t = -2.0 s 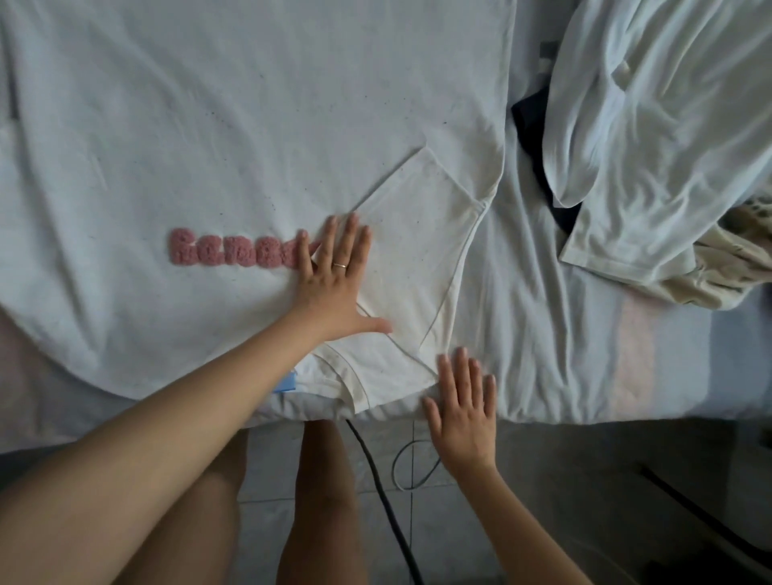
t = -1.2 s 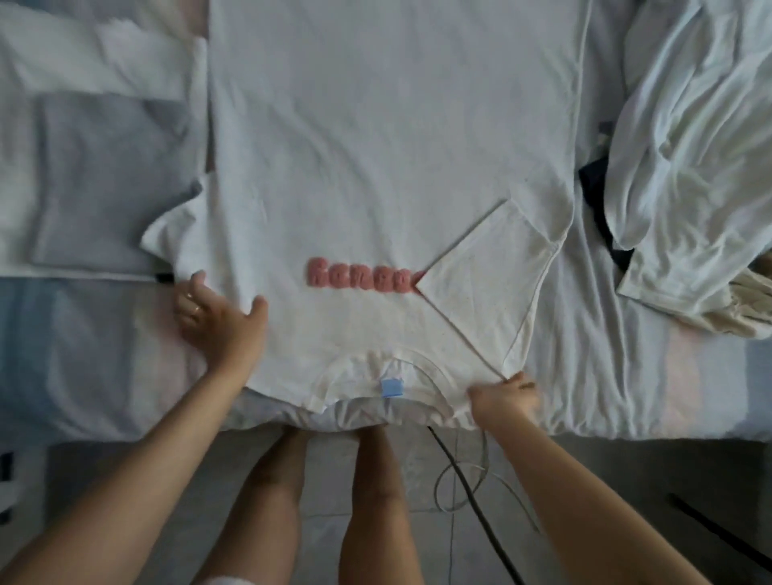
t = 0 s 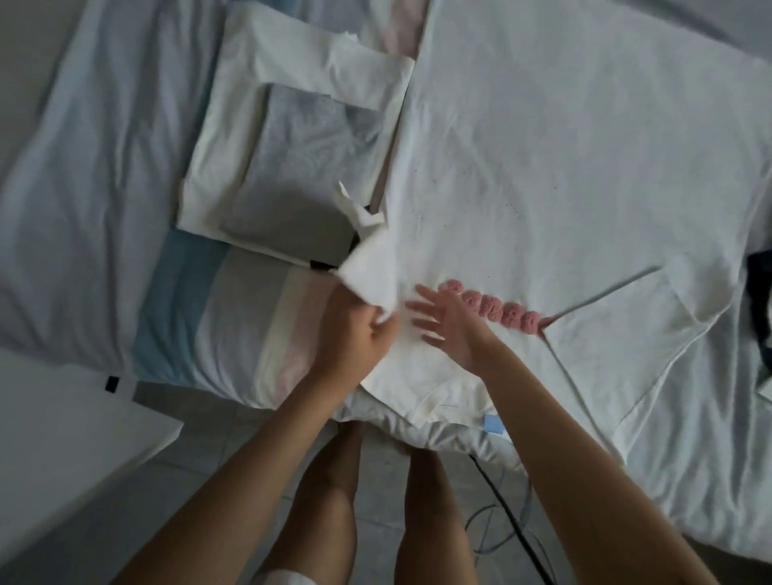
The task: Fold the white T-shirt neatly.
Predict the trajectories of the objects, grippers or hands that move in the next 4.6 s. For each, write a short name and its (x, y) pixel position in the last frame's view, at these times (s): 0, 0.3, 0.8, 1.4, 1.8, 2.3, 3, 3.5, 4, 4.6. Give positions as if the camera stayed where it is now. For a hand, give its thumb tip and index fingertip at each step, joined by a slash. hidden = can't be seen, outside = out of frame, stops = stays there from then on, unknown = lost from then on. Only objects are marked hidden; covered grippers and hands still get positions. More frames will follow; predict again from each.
white T-shirt with pink lettering: (549, 205) (566, 215) (578, 217) (577, 217) (578, 216) (564, 219) (556, 237) (576, 236) (561, 309) (560, 297)
left hand: (396, 303)/(378, 321) (419, 346)/(431, 316) (436, 235)/(432, 218) (445, 233)/(437, 219) (431, 289)/(420, 242) (387, 371)/(410, 331) (369, 385)/(416, 346) (394, 356)/(434, 350) (384, 409)/(374, 428) (427, 203)/(441, 199)
right hand: (433, 288)/(411, 290) (532, 311)/(501, 310) (503, 323)/(509, 327) (514, 315)/(517, 310) (447, 274)/(449, 233) (451, 298)/(457, 257) (607, 500)/(630, 433) (636, 461)/(598, 414) (660, 536)/(658, 547) (716, 321)/(728, 316)

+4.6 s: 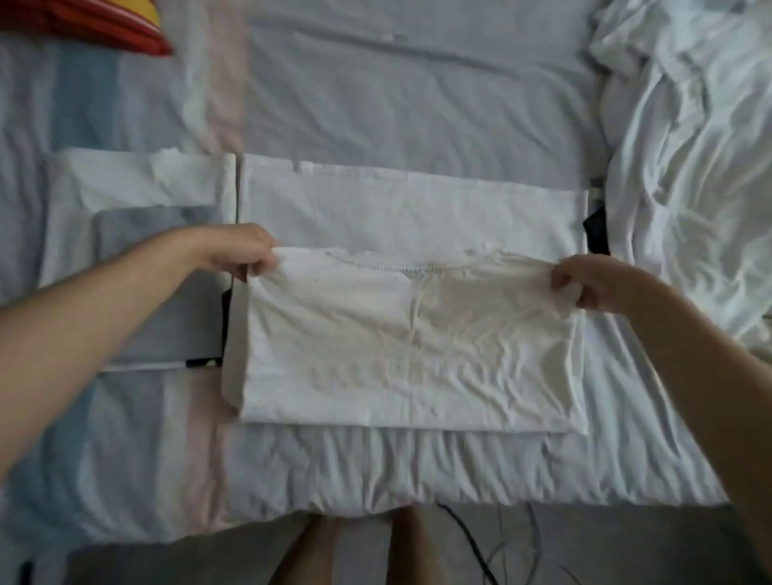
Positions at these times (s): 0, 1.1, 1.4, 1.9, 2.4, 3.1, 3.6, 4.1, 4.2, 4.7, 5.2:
white T-shirt with pink lettering: (413, 314) (418, 285) (414, 280) (415, 278) (410, 279) (335, 275) (302, 276) (303, 269) (299, 269) (280, 296) (334, 177)
left hand: (261, 270)/(265, 265) (298, 180)/(282, 176) (271, 267)/(254, 261) (258, 328)/(241, 338) (232, 338)/(215, 353) (225, 365)/(233, 355) (230, 347)/(233, 362) (213, 329)/(221, 357) (214, 321)/(223, 344) (152, 295)/(157, 314) outside
right hand: (558, 288)/(559, 281) (516, 198)/(536, 187) (519, 290)/(536, 275) (530, 355)/(571, 362) (571, 378)/(579, 382) (376, 308)/(370, 325) (268, 368)/(271, 330) (383, 384)/(389, 346) (384, 380)/(386, 344) (427, 332)/(407, 297) outside/(508, 6)

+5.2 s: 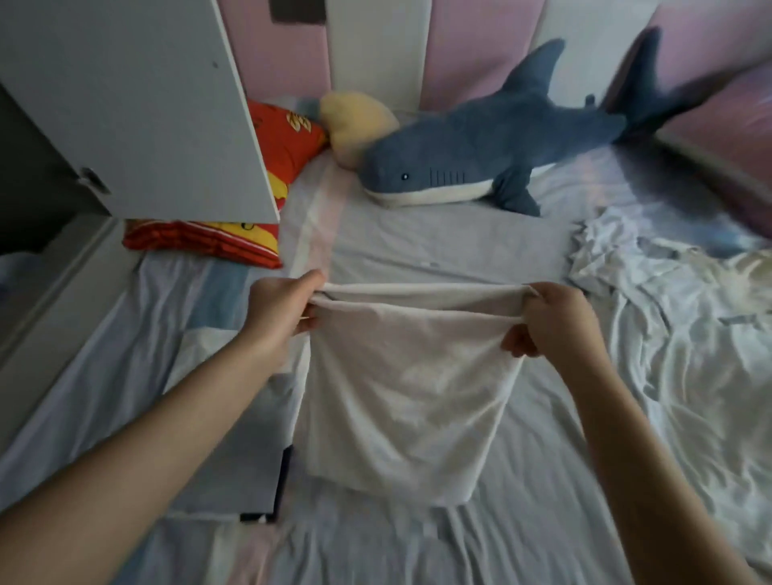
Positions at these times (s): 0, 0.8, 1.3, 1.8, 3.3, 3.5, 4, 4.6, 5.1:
white T-shirt with pink lettering: (410, 386) (402, 432) (388, 483) (372, 490) (397, 480) (383, 483) (395, 466) (394, 486) (281, 308)
left hand: (321, 268)/(322, 281) (325, 489)/(308, 512) (309, 567)/(301, 584) (292, 577)/outside (386, 480)/(379, 438) (357, 388)/(351, 362) (314, 564)/(305, 520) (329, 546)/(325, 534) (177, 254)/(188, 251)
right hand: (536, 299)/(507, 303) (464, 542)/(466, 527) (399, 419)/(408, 396) (338, 378)/(339, 375) (433, 434)/(429, 399) (439, 416)/(449, 381) outside/(431, 549) (444, 555)/(439, 535) (350, 318)/(343, 308)

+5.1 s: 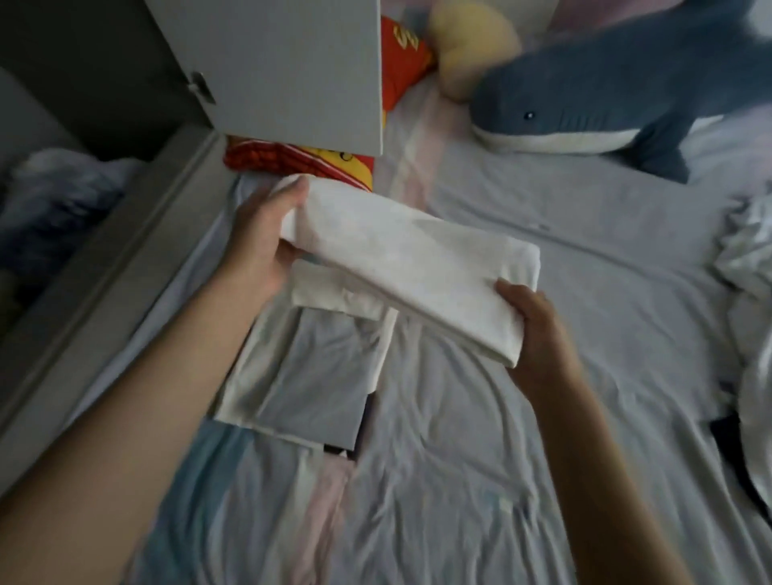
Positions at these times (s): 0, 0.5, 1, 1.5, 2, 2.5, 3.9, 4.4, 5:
white T-shirt with pink lettering: (410, 263) (313, 338) (313, 343) (309, 347) (306, 351) (306, 341) hidden (301, 340) (301, 340)
left hand: (307, 185)/(314, 182) (224, 393)/(223, 394) (223, 403)/(215, 402) (255, 404)/(193, 420) (248, 412)/(186, 419) (323, 399)/(293, 370) outside/(619, 464) outside outside
right hand: (491, 287)/(477, 273) (344, 397)/(350, 390) (339, 413)/(345, 402) (364, 299)/(374, 299) (378, 308)/(402, 286) (335, 332)/(335, 300) outside outside outside

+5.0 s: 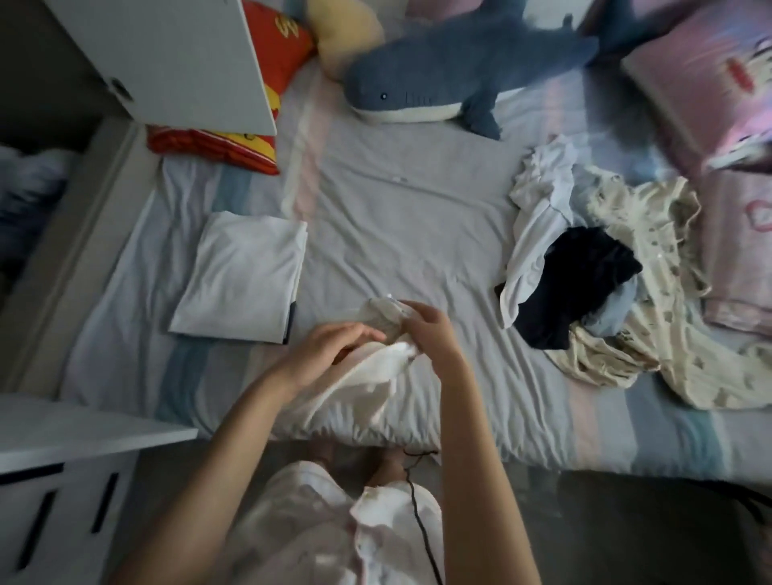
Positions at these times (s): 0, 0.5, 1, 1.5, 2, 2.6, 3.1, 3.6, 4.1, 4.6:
white Angel & Devil T-shirt: (368, 362) (344, 365) (382, 324) (389, 306) (398, 281) (424, 314) (456, 318) (376, 312) (438, 315) (515, 323)
left hand: (363, 331)/(383, 341) (336, 272)/(327, 278) (374, 266)/(375, 276) (439, 224)/(438, 212) (295, 206)/(326, 182) (433, 259)/(407, 147) (402, 195)/(413, 197) (443, 189)/(452, 174) (425, 277)/(390, 268) (391, 270)/(385, 247)
right hand: (396, 317)/(391, 311) (352, 292)/(333, 275) (423, 253)/(418, 241) (422, 176)/(387, 198) (536, 219)/(525, 226) (532, 165)/(553, 190) (660, 145)/(644, 165) (428, 216)/(422, 170) (532, 159)/(517, 138) (748, 172)/(771, 128)

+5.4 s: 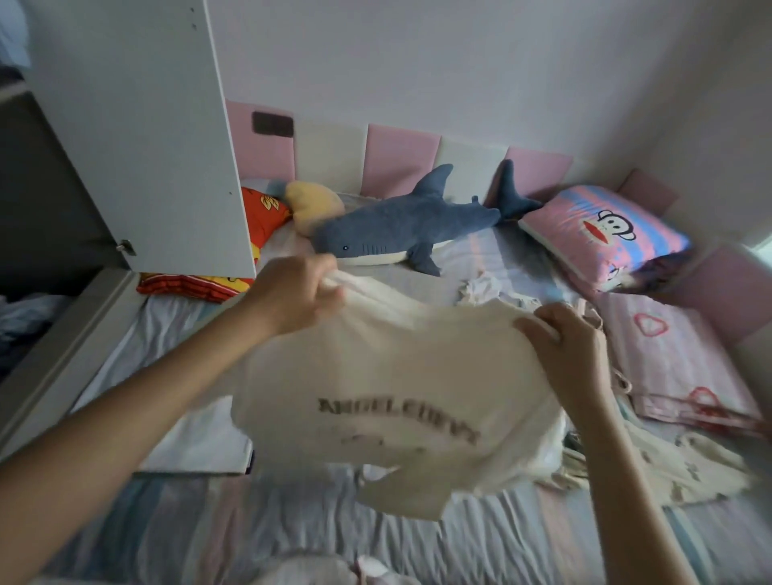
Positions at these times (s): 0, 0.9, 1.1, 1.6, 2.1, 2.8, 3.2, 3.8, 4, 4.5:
white Angel & Devil T-shirt: (398, 398) (415, 352) (419, 316) (421, 412) (413, 215) (381, 319) (365, 393) (363, 408) (364, 425) (362, 411)
left hand: (348, 281)/(321, 283) (305, 237)/(310, 241) (298, 198)/(298, 197) (321, 304)/(312, 282) (292, 73)/(299, 67) (284, 343)/(283, 345) (246, 515)/(265, 500) (322, 507)/(327, 481) (350, 453)/(355, 428) (361, 343)/(356, 323)
right hand: (519, 320)/(529, 326) (571, 302)/(569, 300) (589, 276)/(579, 283) (529, 373)/(540, 363) (578, 129)/(591, 129) (489, 367)/(489, 368) (458, 496)/(452, 496) (402, 499)/(403, 477) (372, 448)/(371, 427) (380, 342)/(389, 328)

